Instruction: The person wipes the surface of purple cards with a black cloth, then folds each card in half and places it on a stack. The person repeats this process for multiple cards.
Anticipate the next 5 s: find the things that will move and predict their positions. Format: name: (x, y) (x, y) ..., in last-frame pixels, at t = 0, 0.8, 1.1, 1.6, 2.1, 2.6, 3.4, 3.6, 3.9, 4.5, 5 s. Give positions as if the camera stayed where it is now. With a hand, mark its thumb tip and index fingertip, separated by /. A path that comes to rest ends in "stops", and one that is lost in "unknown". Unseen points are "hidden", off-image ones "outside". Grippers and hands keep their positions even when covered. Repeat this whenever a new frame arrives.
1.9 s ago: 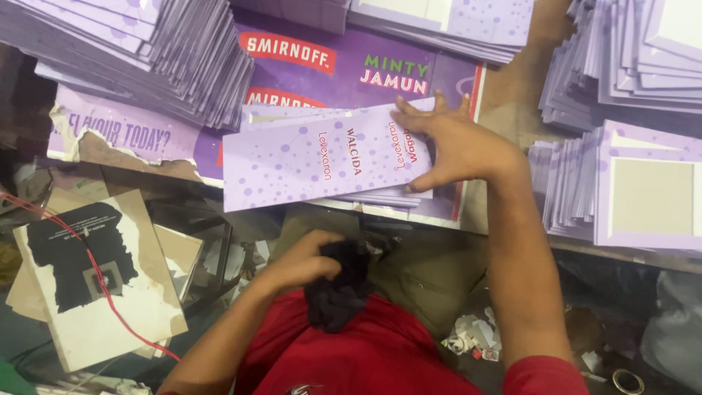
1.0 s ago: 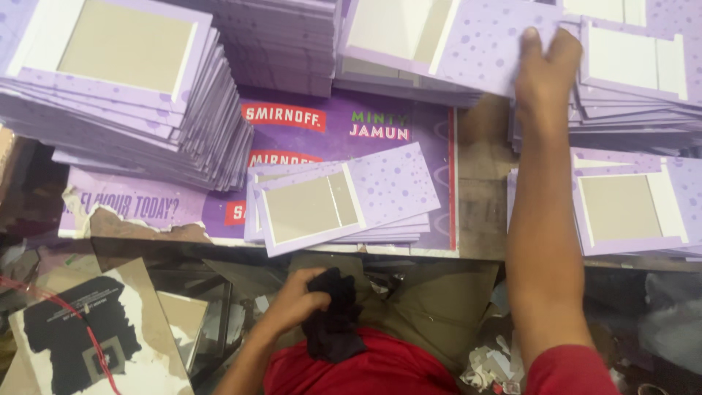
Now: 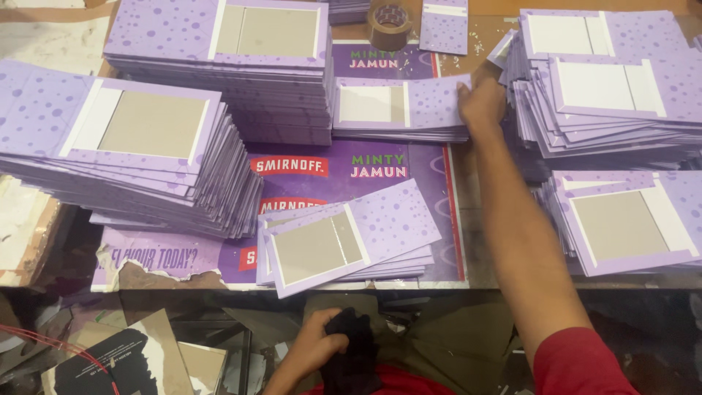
black cloth: (351, 351) (317, 242) (319, 245) (321, 246) (323, 244) (325, 244) (325, 245) (324, 245) (325, 246) (322, 238) (311, 164)
purple dotted card: (353, 237) (344, 225) (343, 229) (344, 229) (341, 230) (341, 230) (341, 235) (342, 234) (342, 233) (340, 227) (335, 234)
left hand: (343, 341)/(351, 326) (310, 247)/(309, 227) (312, 249)/(310, 228) (312, 250)/(307, 223) (316, 250)/(310, 226) (318, 251)/(307, 225) (319, 251)/(308, 224) (319, 251)/(308, 224) (320, 252)/(309, 225) (315, 235)/(308, 210) (411, 263)/(413, 187)
right hand: (460, 86)/(476, 91) (400, 200)/(412, 184) (396, 203)/(412, 180) (395, 200)/(413, 182) (389, 200)/(419, 172) (386, 201)/(409, 178) (390, 201)/(411, 180) (390, 202)/(410, 182) (392, 201)/(413, 181) (393, 200)/(410, 181) (405, 193)/(407, 178)

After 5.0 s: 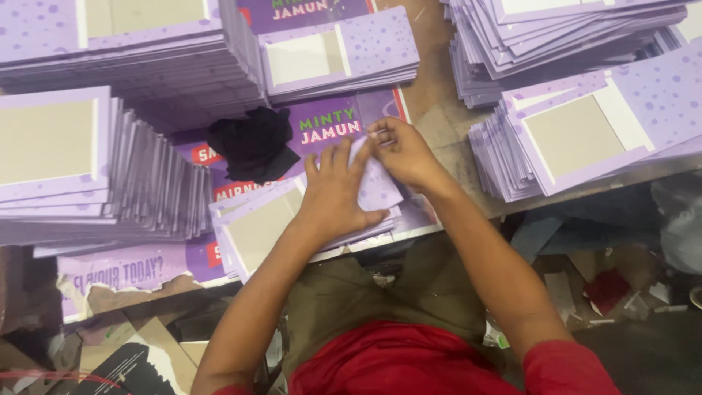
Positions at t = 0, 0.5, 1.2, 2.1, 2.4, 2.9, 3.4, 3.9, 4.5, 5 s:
black cloth: (253, 144) (253, 144) (253, 144) (239, 135) (251, 130) (328, 169) (302, 163) (324, 249) (355, 238) (300, 193)
purple dotted card: (307, 206) (314, 196) (310, 203) (294, 209) (295, 210) (298, 213) (293, 216) (299, 219) (299, 229) (293, 208)
left hand: (385, 219)/(368, 140) (373, 217)/(357, 141) (371, 226)/(372, 162) (281, 143)/(246, 114) (260, 145)/(251, 113) (367, 198)/(360, 166) (339, 171)/(328, 161) (327, 269)/(334, 260) (384, 286)/(375, 279) (332, 209)/(325, 191)
right hand: (365, 147)/(365, 130) (388, 194)/(365, 151) (395, 203)/(361, 154) (363, 189)/(369, 165) (360, 183)/(369, 169) (376, 185)/(372, 185) (370, 183)/(368, 173) (372, 179)/(371, 170) (372, 182)/(371, 177) (371, 173)/(372, 168)

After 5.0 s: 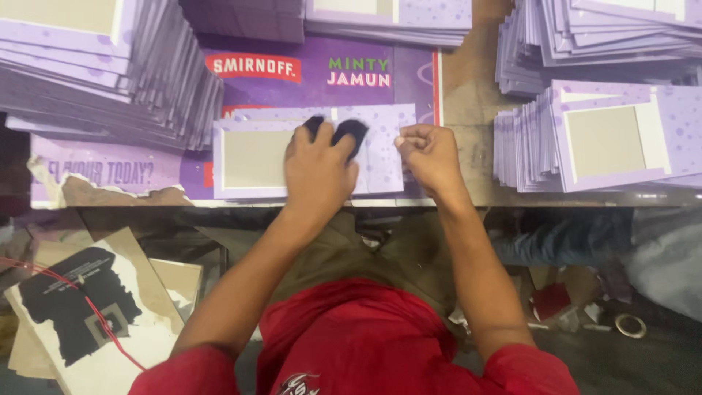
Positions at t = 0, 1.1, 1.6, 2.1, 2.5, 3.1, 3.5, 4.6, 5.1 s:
black cloth: (331, 138) (319, 148) (318, 146) (328, 168) (361, 146) (359, 145) (352, 141) (219, 158) (314, 171)
purple dotted card: (308, 157) (342, 122) (345, 105) (317, 147) (312, 156) (317, 158) (316, 160) (330, 145) (334, 111)
left hand: (355, 165)/(354, 145) (330, 173)/(334, 128) (336, 171)/(340, 135) (359, 227)/(366, 198) (398, 160)/(397, 152) (400, 150)/(399, 139) (398, 155)/(394, 144) (289, 164)/(225, 125) (338, 186)/(325, 147)
right hand: (398, 141)/(399, 136) (412, 161)/(414, 155) (400, 166)/(394, 136) (412, 174)/(404, 151) (388, 175)/(392, 165) (390, 182)/(400, 160) (392, 172)/(396, 169) (432, 154)/(427, 148) (404, 161)/(406, 151)

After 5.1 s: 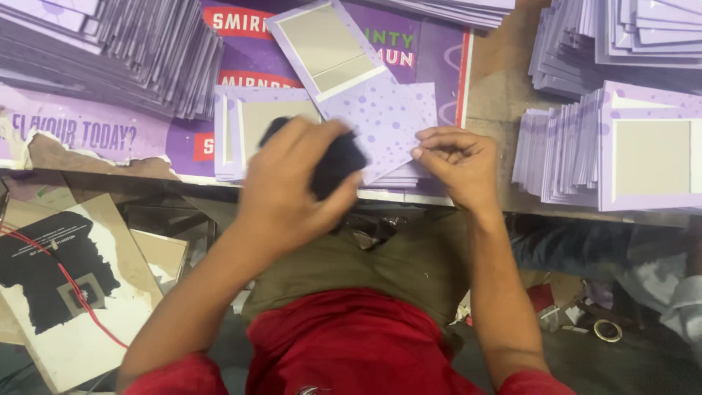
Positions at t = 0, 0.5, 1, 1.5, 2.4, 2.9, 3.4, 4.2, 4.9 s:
black cloth: (324, 159) (367, 98) (318, 227) (259, 0) (273, 45) stops
purple dotted card: (349, 88) (345, 79) (339, 105) (477, 132) (341, 139) (351, 140) (353, 138) (323, 131) (356, 141)
left hand: (351, 180)/(341, 135) (407, 120)/(414, 100) (326, 224)/(340, 216) (302, 15)/outside (371, 193)/(373, 110) (380, 187)/(367, 106) (380, 185)/(355, 104) (371, 177)/(363, 123) (379, 187)/(356, 103)
right hand: (419, 154)/(423, 143) (420, 159)/(450, 123) (416, 153)/(447, 128) (553, 199)/(558, 175) (411, 139)/(420, 113) (430, 128)/(432, 105) (442, 131)/(436, 104) (359, 167)/(364, 131) (421, 147)/(421, 134)

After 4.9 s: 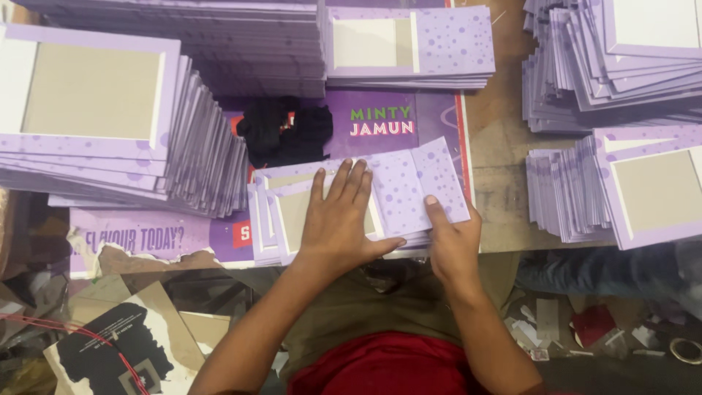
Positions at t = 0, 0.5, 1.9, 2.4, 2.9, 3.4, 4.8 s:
purple dotted card: (370, 203) (365, 196) (376, 191) (374, 194) (369, 188) (369, 192) (367, 197)
left hand: (398, 243)/(364, 170) (370, 191)/(364, 169) (379, 219)/(389, 210) (372, 245)/(388, 237) (370, 220)/(373, 206) (365, 180)/(355, 163) (367, 231)/(376, 202)
right hand: (430, 199)/(428, 186) (424, 198)/(425, 183) (425, 195)/(425, 186) (420, 194)/(421, 187) stops

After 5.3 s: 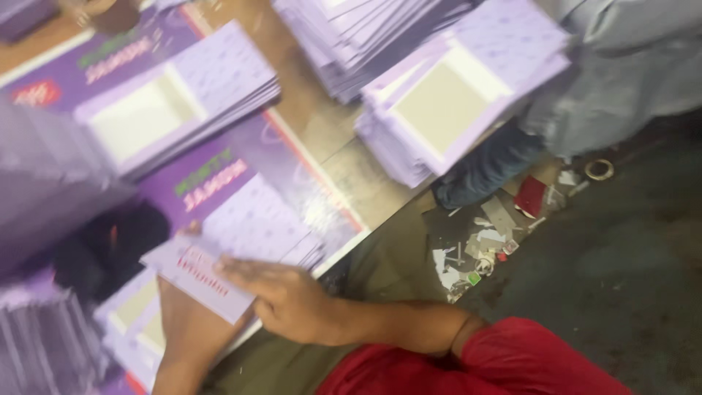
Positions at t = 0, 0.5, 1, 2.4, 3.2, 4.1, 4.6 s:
purple dotted card: (192, 291) (195, 277) (197, 280) (189, 94) (147, 123) stops
purple dotted card: (214, 258) (214, 258) (214, 258) (214, 258) (165, 297) (162, 318) (165, 315)
left hand: (258, 282)/(232, 244) (254, 287)/(208, 236) (261, 289)/(206, 232) (212, 134)/(198, 26) (252, 260)/(190, 213) (253, 267)/(198, 226) (229, 259)/(195, 240)
right hand: (262, 289)/(221, 264) (250, 283)/(224, 243) (268, 237)/(259, 223) (280, 179)/(282, 168) (269, 180)/(269, 183) (221, 223)/(224, 180) (275, 272)/(264, 231)

